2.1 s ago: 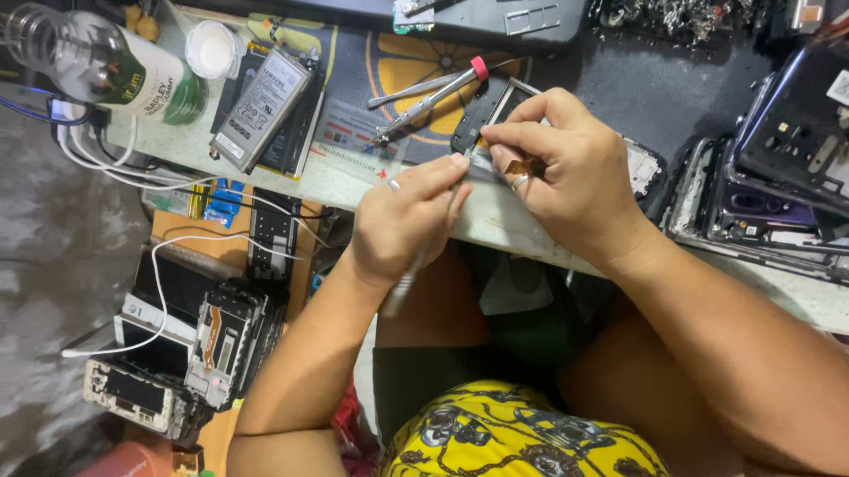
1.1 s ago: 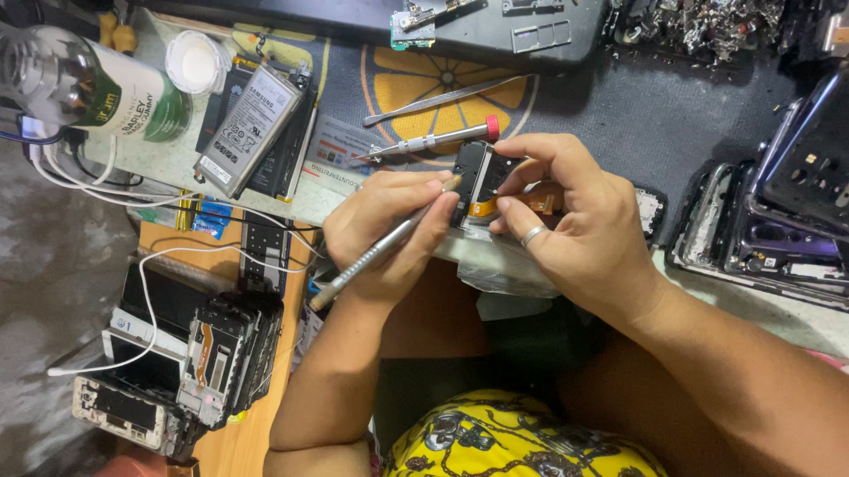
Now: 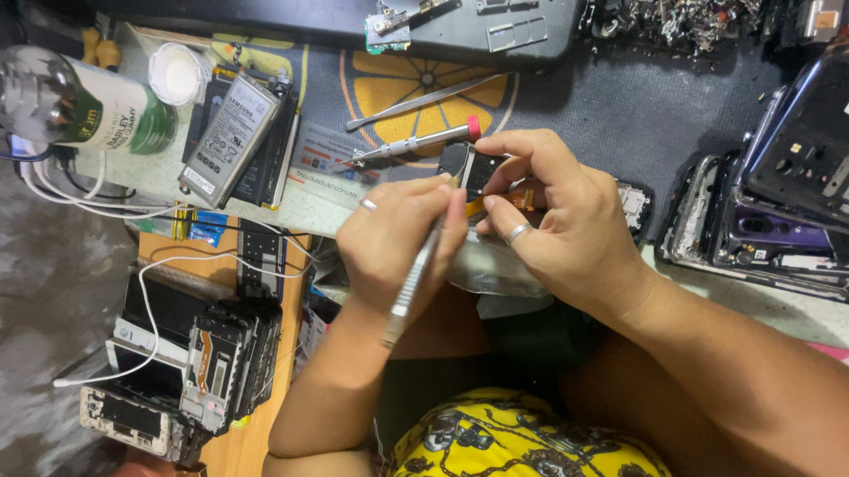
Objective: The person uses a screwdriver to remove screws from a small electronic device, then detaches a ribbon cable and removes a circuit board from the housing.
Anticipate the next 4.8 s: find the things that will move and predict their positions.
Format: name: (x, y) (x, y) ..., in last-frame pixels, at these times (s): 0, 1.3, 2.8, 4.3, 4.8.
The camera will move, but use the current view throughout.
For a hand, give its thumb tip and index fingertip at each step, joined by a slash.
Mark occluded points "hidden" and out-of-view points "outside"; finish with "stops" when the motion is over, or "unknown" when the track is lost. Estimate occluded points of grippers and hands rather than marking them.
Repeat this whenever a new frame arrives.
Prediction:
silver metal pry tool: (422, 262) (495, 288) (404, 259) (352, 227) (371, 230)
opened phone housing: (544, 196) (539, 197) (529, 204) (520, 203) (524, 198)
black plastic speaker cover: (452, 166) (451, 163) (427, 169) (414, 141) (417, 148)
small green circuit board: hidden hidden (437, 196) (440, 184) (440, 177)
orange ribbon cable: (515, 199) (529, 202) (479, 210) (487, 202) (498, 197)
left hand: (458, 189)/(447, 190) (490, 213)/(475, 209) (413, 208)/(405, 190) (379, 162)/(367, 140) (389, 165)/(374, 151)
right hand: (490, 200)/(484, 147) (500, 193)/(487, 151) (477, 208)/(474, 175) (487, 217)/(463, 167) (508, 196)/(475, 185)

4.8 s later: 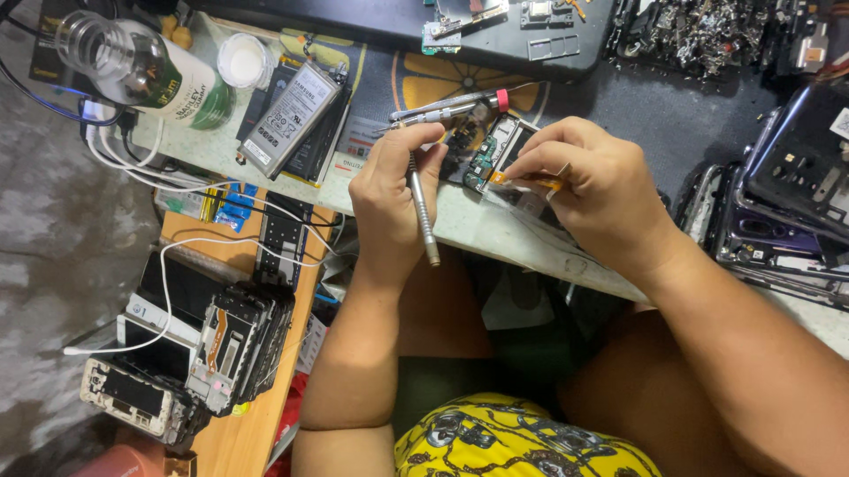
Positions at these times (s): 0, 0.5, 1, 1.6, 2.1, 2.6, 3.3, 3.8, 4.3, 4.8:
silver metal pry tool: (419, 201) (426, 204) (362, 208) (413, 224) (422, 220) (413, 221) (457, 239) (402, 173) (400, 166) (423, 193)
opened phone housing: (557, 183) (557, 183) (554, 181) (563, 180) (574, 182) stops
orange ribbon cable: (533, 182) (537, 184) (517, 176) (496, 177) stops
left hand: (441, 146)/(433, 130) (441, 149)/(433, 127) (423, 164)/(409, 151) (476, 193)/(456, 180) (488, 184)/(472, 169) (481, 182)/(465, 169) (509, 192)/(496, 184) (470, 158)/(463, 152) (468, 155)/(461, 150) (480, 178)/(469, 169)
right hand: (541, 183)/(515, 168) (534, 186)/(515, 171) (508, 197)/(530, 190) (527, 200)/(498, 182) stops

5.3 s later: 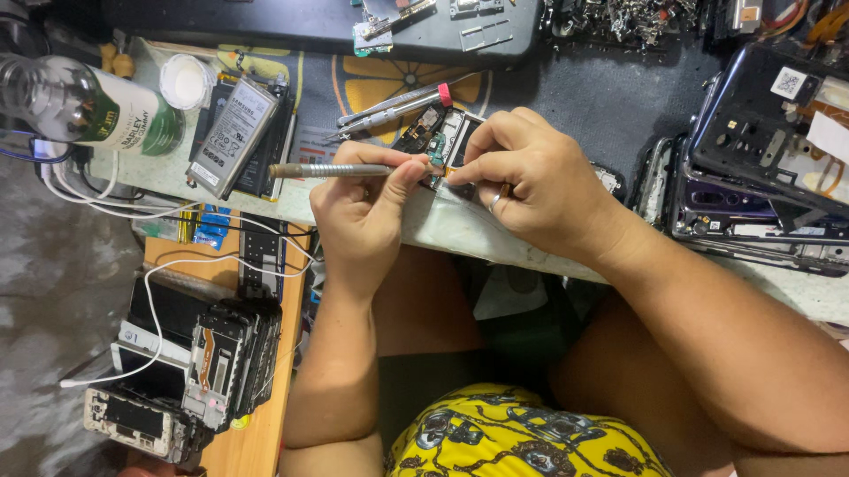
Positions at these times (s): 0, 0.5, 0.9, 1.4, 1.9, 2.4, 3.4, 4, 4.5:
silver metal pry tool: (348, 170) (352, 174) (360, 177) (347, 190) (342, 195) (342, 193) (348, 186) stops
opened phone housing: (524, 168) (523, 171) (524, 169) (522, 169) (522, 171) (521, 175) (512, 178) (519, 187) (521, 182)
orange ribbon cable: (451, 170) (453, 173) (450, 172) (447, 171) (456, 172) (464, 174) (491, 177) stops
left hand: (420, 156)/(410, 154) (421, 157)/(411, 157) (426, 162)/(416, 160) (413, 165)/(401, 159) (402, 167)/(397, 163) (404, 166)/(397, 161) (404, 165)/(393, 168) stops
right hand: (488, 190)/(456, 178) (485, 188)/(467, 181) (478, 184)/(452, 168) (474, 179)/(458, 166) (464, 181)/(462, 173) (476, 153)/(475, 146) (539, 102)/(531, 103) (614, 44)/(604, 45) (642, 75)/(631, 66)

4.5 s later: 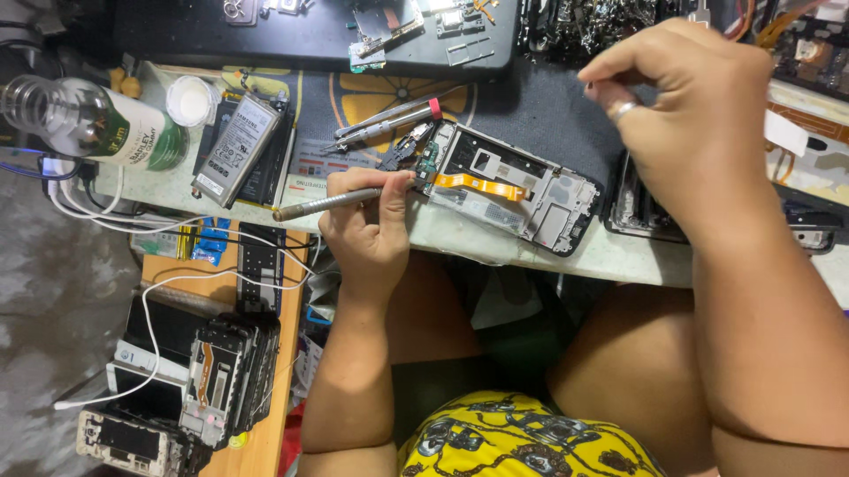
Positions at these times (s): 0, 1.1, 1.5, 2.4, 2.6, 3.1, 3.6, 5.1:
silver metal pry tool: (345, 199) (345, 200) (340, 201) (345, 205) (353, 205) (362, 207) (395, 256) (390, 247)
orange ribbon cable: (482, 186) (482, 186) (482, 186) (457, 185) (459, 179) (464, 186) (457, 187) (475, 187)
dark phone back cover with QR sticker: (785, 135) (761, 141) (759, 130) (713, 123) stops
left hand: (400, 174)/(390, 179) (402, 176)/(389, 181) (400, 177)/(391, 180) (390, 173)/(380, 165) (399, 179)/(389, 169) (411, 186)/(390, 179) (429, 210)/(406, 216) (428, 205)/(407, 211)
right hand: (613, 88)/(602, 80) (685, 101)/(689, 45) (691, 81)/(713, 23) (485, 193)/(479, 181) (480, 184)/(468, 168) (476, 187)/(466, 168) (474, 190)/(473, 182) (467, 187)/(471, 180)

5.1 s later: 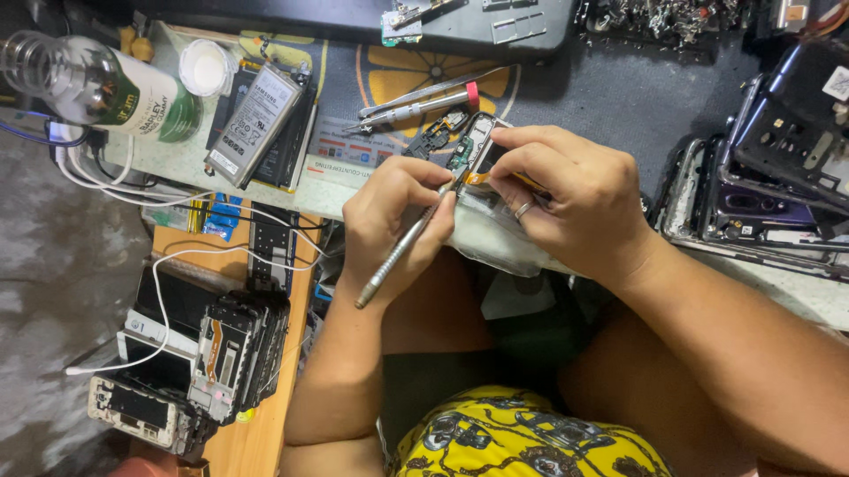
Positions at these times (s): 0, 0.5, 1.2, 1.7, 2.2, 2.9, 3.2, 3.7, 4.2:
silver metal pry tool: (409, 238) (438, 260) (433, 262) (436, 261) (394, 259) (406, 254) (404, 254) (403, 254) (408, 248)
opened phone housing: (544, 183) (548, 182) (552, 184) (562, 185) (552, 189) (543, 196) stops
orange ribbon cable: (507, 178) (510, 178) (513, 178) (496, 181) (480, 184) (479, 182) (479, 182) (479, 180) (489, 183)
left hand: (452, 194)/(430, 200) (469, 193)/(448, 212) (472, 196)/(452, 208) (477, 195)/(462, 206) (448, 194)/(414, 196) (451, 188)/(427, 192) (451, 188)/(427, 195) (447, 184)/(423, 190) (433, 189)/(426, 185)
right hand: (498, 177)/(503, 170) (503, 178)/(504, 171) (494, 184)/(500, 171) (489, 182)/(473, 149) (476, 170)/(484, 160) (483, 163)/(485, 161) (471, 162)/(483, 154) (504, 188)/(504, 173) (485, 196)/(497, 159)

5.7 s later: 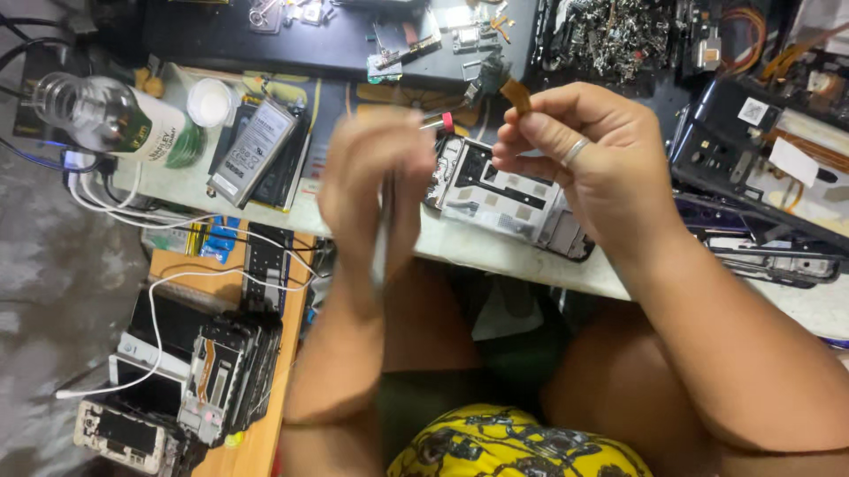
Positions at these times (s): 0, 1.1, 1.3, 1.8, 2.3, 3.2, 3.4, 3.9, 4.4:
silver metal pry tool: (385, 219) (385, 131) (390, 126) (392, 124) (459, 241) (434, 182) stops
small green circuit board: (491, 74) (507, 131) (512, 124) (517, 117) (540, 138) (520, 141) stops
orange ribbon cable: (517, 97) (561, 193) (563, 189) (561, 180) (564, 64) (584, 65) (588, 51) (600, 52) hidden
left hand: (431, 157)/(419, 149) (483, 121)/(479, 144) (486, 129)/(484, 142) (488, 134)/(489, 134) (488, 148)/(517, 124) (507, 139)/(493, 136) (507, 138)/(493, 139) (508, 135)/(492, 136) (513, 137)/(499, 134)
right hand: (538, 124)/(522, 118) (532, 141)/(526, 146) (536, 134)/(530, 140) (535, 126)/(526, 132) (566, 113)/(539, 116) (535, 125)/(544, 128) (532, 126)/(532, 128) (534, 125)/(558, 136) (527, 149)/(545, 137)

